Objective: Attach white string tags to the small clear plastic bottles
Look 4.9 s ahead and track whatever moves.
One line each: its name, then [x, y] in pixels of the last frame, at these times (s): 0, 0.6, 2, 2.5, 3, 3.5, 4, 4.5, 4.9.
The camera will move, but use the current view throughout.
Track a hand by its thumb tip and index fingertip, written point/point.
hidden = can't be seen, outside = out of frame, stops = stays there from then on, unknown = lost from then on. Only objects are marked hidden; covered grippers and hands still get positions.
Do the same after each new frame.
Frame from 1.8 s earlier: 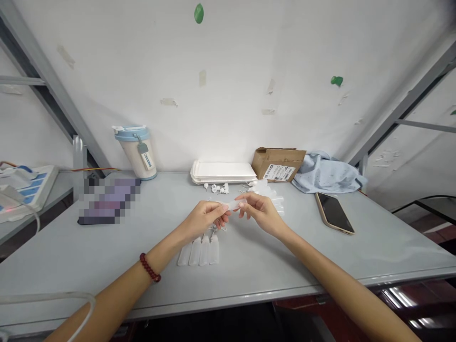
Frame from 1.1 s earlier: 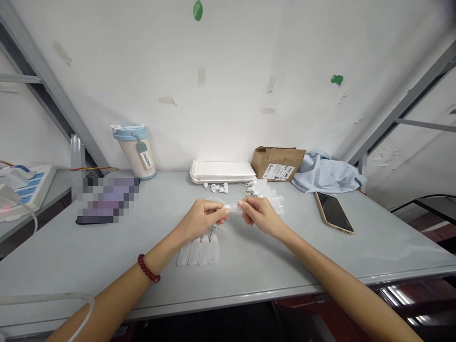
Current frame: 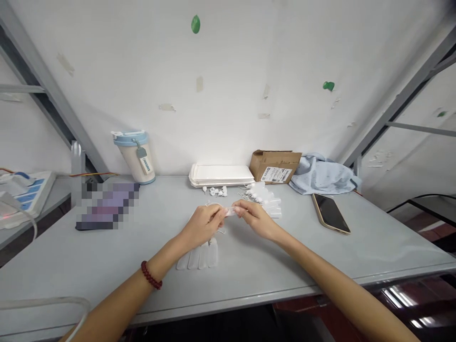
small clear plastic bottle: [234, 211] [233, 215] [260, 185] [259, 186] stops
small white bottle cap: [226, 213] [226, 216] [252, 186] [251, 187] hidden hidden hidden hidden hidden
left hand: [228, 211]/[223, 226] [228, 213]/[219, 229] [197, 194]/[208, 190] [200, 195]/[208, 191] [195, 200]/[210, 191] [198, 200]/[210, 188] [207, 197]/[215, 192] [219, 206]/[229, 206] [218, 206]/[230, 205]
right hand: [235, 208]/[233, 216] [235, 212]/[232, 216] [262, 181]/[258, 181] [263, 183]/[258, 181] [240, 192]/[234, 191] [220, 221]/[212, 219] [221, 222]/[213, 223] [221, 223]/[217, 228] [219, 223]/[218, 231]

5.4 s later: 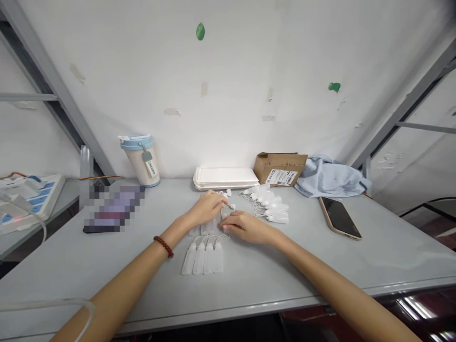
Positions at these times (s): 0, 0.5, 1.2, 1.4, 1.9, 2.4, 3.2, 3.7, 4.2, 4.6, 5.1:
small clear plastic bottle: [225, 216] [228, 214] [231, 207] [230, 210] [231, 214] [234, 213] [239, 214] [240, 215] [241, 211] stops
small white bottle cap: [232, 206] [229, 204] [222, 201] [219, 205] [222, 210] [224, 209] [230, 212] [229, 215] [229, 215] [231, 213] [232, 213]
right hand: [226, 225]/[222, 232] [227, 225]/[222, 230] [236, 218]/[231, 218] [236, 222]/[229, 223] [239, 226]/[230, 227] [238, 211]/[235, 218] [242, 207]/[241, 212] [241, 206]/[239, 211] [240, 207]/[239, 213] [240, 208]/[238, 206] [241, 207]/[239, 210]

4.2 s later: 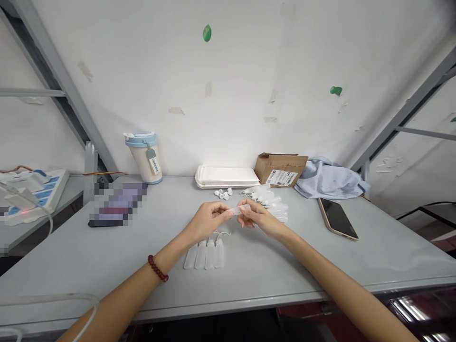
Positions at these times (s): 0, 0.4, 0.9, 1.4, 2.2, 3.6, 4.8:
small clear plastic bottle: [241, 210] [239, 207] [240, 208] [239, 208] [240, 208] [239, 210] [261, 188]
small white bottle cap: [232, 212] [230, 210] [231, 210] [231, 210] [232, 210] [231, 210] [253, 190]
left hand: [235, 212]/[234, 216] [234, 208]/[233, 216] [236, 213]/[232, 217] [235, 212]/[232, 224] [234, 207]/[234, 221] [230, 213]/[232, 216] [222, 204]/[228, 201]
right hand: [240, 206]/[239, 212] [240, 207]/[238, 205] [241, 206]/[239, 209] [242, 206]/[238, 208] [245, 204]/[240, 206] [243, 204]/[247, 217] [269, 182]/[267, 187]

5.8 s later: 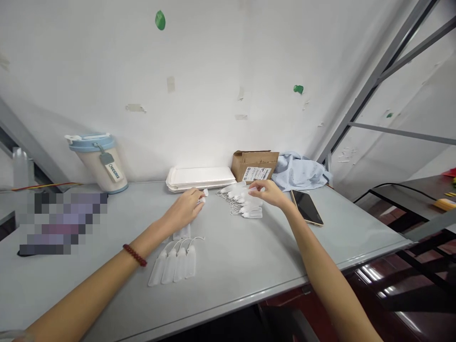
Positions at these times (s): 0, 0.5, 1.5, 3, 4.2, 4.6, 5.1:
small clear plastic bottle: [190, 262] [190, 262] [191, 263] [208, 220] [214, 217] stops
small white bottle cap: [204, 193] [188, 198] [191, 203] [200, 212] [204, 215] stops
left hand: [202, 203]/[205, 201] [188, 201]/[191, 199] [192, 205]/[194, 202] [202, 215]/[204, 225] [204, 210]/[205, 227] [206, 211]/[201, 228] [208, 216]/[211, 218]
right hand: [250, 191]/[250, 192] [248, 193]/[247, 191] [198, 282]/[188, 268] [216, 235]/[208, 235] [214, 223]/[217, 218] [215, 219]/[218, 214] [216, 213]/[219, 211]

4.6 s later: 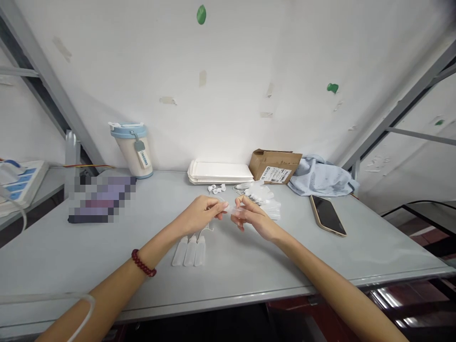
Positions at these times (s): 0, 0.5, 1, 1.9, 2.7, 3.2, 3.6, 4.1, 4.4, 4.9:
small clear plastic bottle: [237, 210] [237, 210] [237, 209] [236, 206] [235, 206] [236, 206] [237, 208] [241, 199] [261, 181] [254, 185]
small white bottle cap: [227, 208] [227, 207] [228, 208] [226, 206] [226, 208] [229, 206] [230, 209] [233, 199] [253, 183] hidden
left hand: [228, 204]/[221, 219] [230, 209]/[232, 212] [230, 205]/[226, 219] [228, 201]/[224, 217] [229, 202]/[224, 220] [234, 208]/[227, 217] [235, 205]/[230, 223] [227, 210]/[225, 209] [216, 198]/[217, 199] [215, 199]/[216, 201]
right hand: [237, 213]/[239, 208] [238, 207]/[240, 206] [238, 207]/[239, 206] [237, 205]/[236, 201] [237, 206]/[231, 206] [240, 201]/[237, 209] [240, 203]/[235, 210] [244, 194]/[241, 199] [265, 178]/[261, 176] [262, 184]/[255, 178]

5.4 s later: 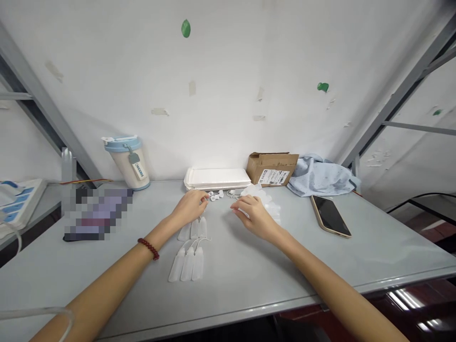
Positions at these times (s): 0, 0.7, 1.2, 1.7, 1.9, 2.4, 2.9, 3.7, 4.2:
small clear plastic bottle: [198, 264] [198, 264] [204, 266] [211, 259] [211, 259] [216, 247] [225, 219] [229, 220] [235, 214]
small white bottle cap: hidden hidden [212, 200] [216, 209] [217, 214] [218, 213] [214, 207] [219, 217] [225, 212]
left hand: [207, 201]/[211, 200] [214, 203]/[216, 207] [214, 202]/[214, 206] [216, 211]/[217, 216] [217, 215]/[218, 219] [220, 214]/[220, 218] [218, 211]/[217, 209] [222, 217]/[226, 223] [225, 212]/[228, 217]
right hand: [235, 210]/[230, 211] [210, 265]/[201, 254] [205, 285]/[195, 270] [209, 278]/[202, 263] [210, 279]/[202, 264] [214, 266]/[209, 257] [226, 230]/[221, 224] [230, 221]/[233, 223] [234, 213]/[235, 212]

